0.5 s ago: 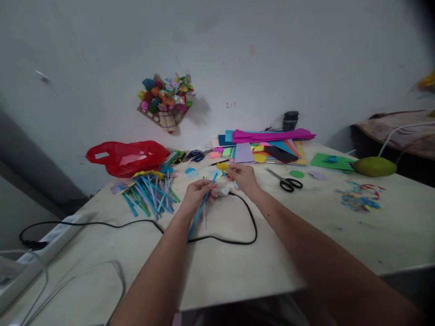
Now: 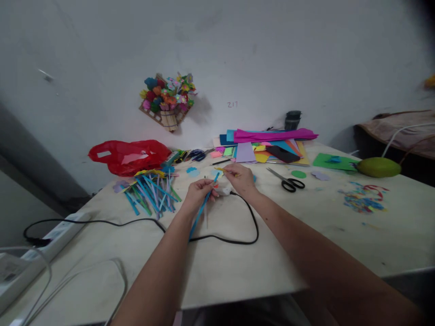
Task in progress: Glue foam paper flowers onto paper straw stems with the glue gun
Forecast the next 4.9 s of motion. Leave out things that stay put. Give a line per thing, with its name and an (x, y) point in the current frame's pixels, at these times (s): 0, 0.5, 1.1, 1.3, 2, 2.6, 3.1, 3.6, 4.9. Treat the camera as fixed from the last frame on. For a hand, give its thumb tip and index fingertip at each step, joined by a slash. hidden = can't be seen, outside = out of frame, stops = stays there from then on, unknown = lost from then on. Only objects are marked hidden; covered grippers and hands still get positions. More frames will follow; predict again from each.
yellow foam flower with green center: (220, 169) (219, 171) (216, 172) (216, 171) (216, 172) (214, 176) (215, 176) (214, 177) (217, 173)
right hand: (225, 171)/(221, 170) (223, 173)/(219, 173) (221, 177)/(216, 175) (222, 180)/(216, 172) (222, 179)/(215, 172) (221, 178)/(216, 176) (219, 179)/(216, 180) (219, 181)/(215, 180) (223, 172)/(219, 172)

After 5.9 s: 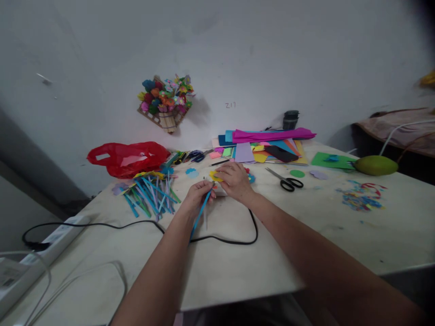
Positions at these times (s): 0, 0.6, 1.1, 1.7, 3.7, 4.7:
blue paper straw: (202, 209) (200, 209) (200, 209) (200, 209) (190, 198) (187, 186)
yellow foam flower with green center: (215, 175) (214, 172) (215, 171) (212, 169) (169, 165) (163, 174)
left hand: (214, 184)/(213, 188) (212, 182)/(213, 178) (212, 182)/(214, 178) (211, 182)/(213, 177) (177, 173)/(176, 173) (161, 173)/(178, 179)
right hand: (221, 181)/(213, 176) (228, 173)/(221, 164) (221, 173)/(217, 170) (215, 179)/(210, 171) (198, 207)/(199, 212) (203, 202)/(198, 193)

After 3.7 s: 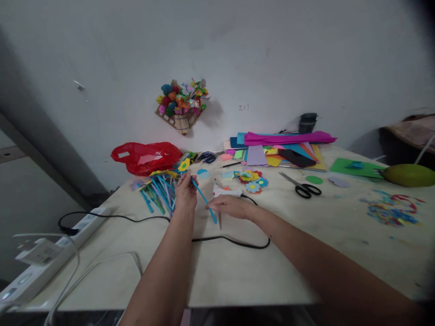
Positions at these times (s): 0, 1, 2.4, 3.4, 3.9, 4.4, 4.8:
blue paper straw: (203, 197) (200, 186) (211, 207) (212, 212) stops
yellow foam flower with green center: (184, 165) (178, 173) (226, 174) (228, 178) (230, 178) (232, 177) (229, 174)
left hand: (191, 173)/(190, 172) (176, 172)/(191, 178) (225, 184)/(227, 179) (228, 190)/(229, 182) (229, 190)/(230, 183) (231, 190)/(228, 186) (228, 186)/(226, 186)
right hand: (210, 207)/(211, 212) (216, 202)/(210, 194) (229, 177)/(224, 173) (233, 175)/(231, 181) (230, 179)/(230, 180) (229, 178)/(229, 176) (236, 170)/(230, 173)

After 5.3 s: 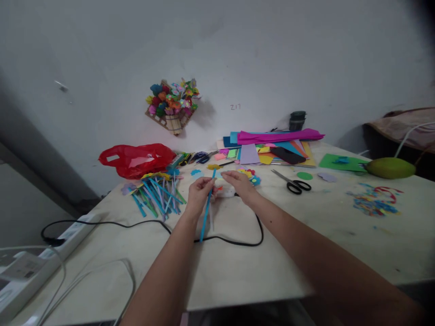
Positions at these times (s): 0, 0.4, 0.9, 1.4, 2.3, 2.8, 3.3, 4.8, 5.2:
blue paper straw: (207, 206) (208, 200) (208, 200) (203, 198) (206, 202) (207, 200) (201, 195) (180, 187) (174, 192)
yellow foam flower with green center: (214, 167) (210, 163) (215, 163) (197, 162) (216, 166) (219, 167) (199, 159) (175, 164) (169, 171)
left hand: (215, 180)/(214, 181) (209, 179)/(209, 174) (211, 181)/(210, 172) (204, 177)/(201, 177) (213, 185)/(214, 182) (213, 186)/(216, 183) (202, 177)/(201, 176) (183, 182)/(181, 181) (176, 187)/(173, 183)
right hand: (223, 175)/(220, 175) (222, 179)/(220, 170) (222, 180)/(218, 163) (218, 185)/(213, 181) (218, 182)/(215, 174) (225, 175)/(228, 179) (208, 200)/(207, 205) (210, 204)/(214, 208) (212, 203)/(214, 207)

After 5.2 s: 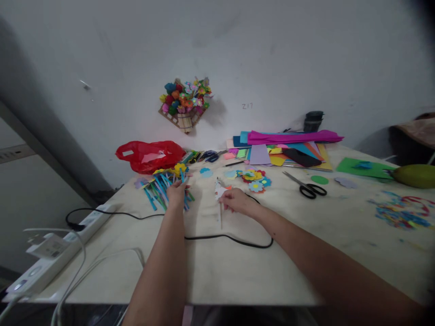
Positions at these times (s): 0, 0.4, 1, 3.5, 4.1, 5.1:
white glue gun with black cord: (221, 191) (221, 191) (221, 191) (222, 186) (225, 170) (176, 164)
right hand: (221, 201)/(222, 206) (224, 195)/(225, 201) (251, 169)/(249, 173) (233, 191)/(231, 185) (232, 180)/(233, 178) (197, 182)/(193, 174)

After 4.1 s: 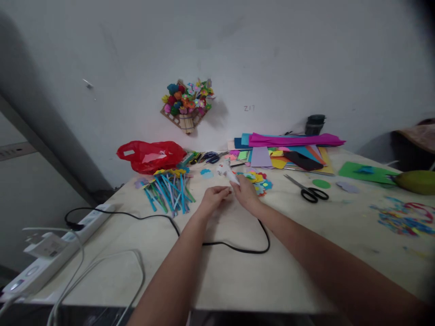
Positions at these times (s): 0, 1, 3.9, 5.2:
white glue gun with black cord: (226, 172) (176, 165) (204, 167) (203, 165)
left hand: (229, 189)/(231, 189) (185, 173)/(190, 176) (210, 169)/(209, 170) (206, 169)/(204, 170)
right hand: (233, 182)/(234, 180) (198, 183)/(194, 175) (249, 157)/(249, 154) (253, 160)/(251, 158)

